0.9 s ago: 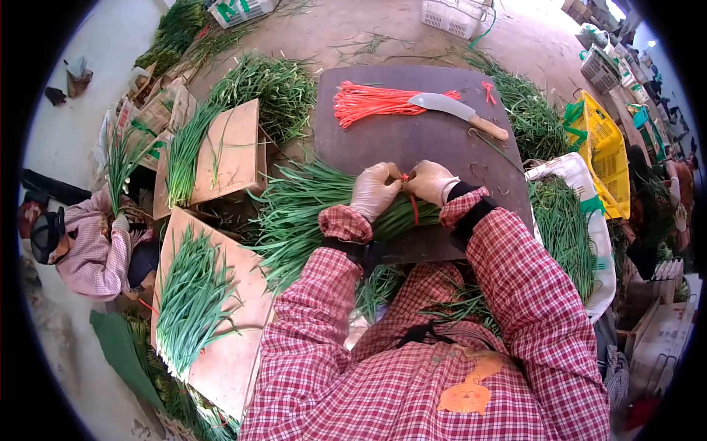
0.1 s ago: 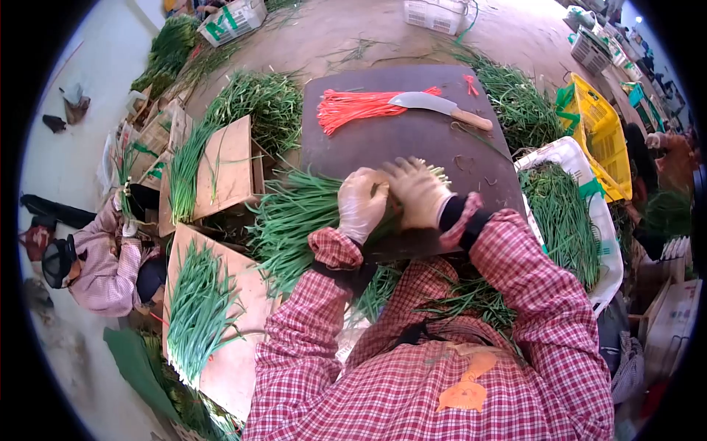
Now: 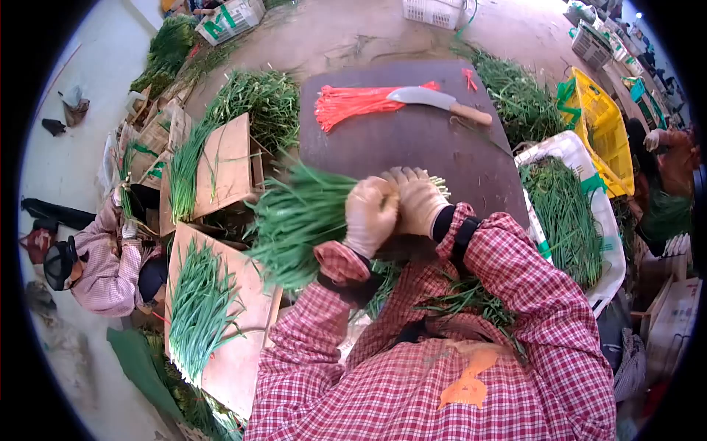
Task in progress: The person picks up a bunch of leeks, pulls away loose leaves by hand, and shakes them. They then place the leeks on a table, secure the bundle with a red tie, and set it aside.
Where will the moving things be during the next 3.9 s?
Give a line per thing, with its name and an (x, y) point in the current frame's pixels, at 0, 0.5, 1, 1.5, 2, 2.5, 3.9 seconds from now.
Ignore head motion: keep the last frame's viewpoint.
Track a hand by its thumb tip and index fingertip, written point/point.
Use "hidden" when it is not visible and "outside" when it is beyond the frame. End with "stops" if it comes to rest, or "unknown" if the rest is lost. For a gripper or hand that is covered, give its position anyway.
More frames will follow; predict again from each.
bunch of green leeks: (320, 215) (322, 240) (355, 134) (399, 126) (439, 126) (437, 136) (406, 163)
red tie band: (396, 229) (397, 250) (423, 257) hidden hidden hidden (452, 205)
left hand: (395, 195)/(390, 194) (384, 266)/(386, 260) (386, 247)/(396, 230) (369, 195)/(383, 187) (401, 210)/(405, 195) (399, 210)/(400, 198) (439, 231)/(439, 232)
right hand: (394, 213)/(387, 172) (365, 243)/(375, 197) (426, 245)/(414, 177) (433, 220)/(425, 198) (438, 228)/(431, 214) (446, 248)/(431, 228) (456, 220)/(471, 189)

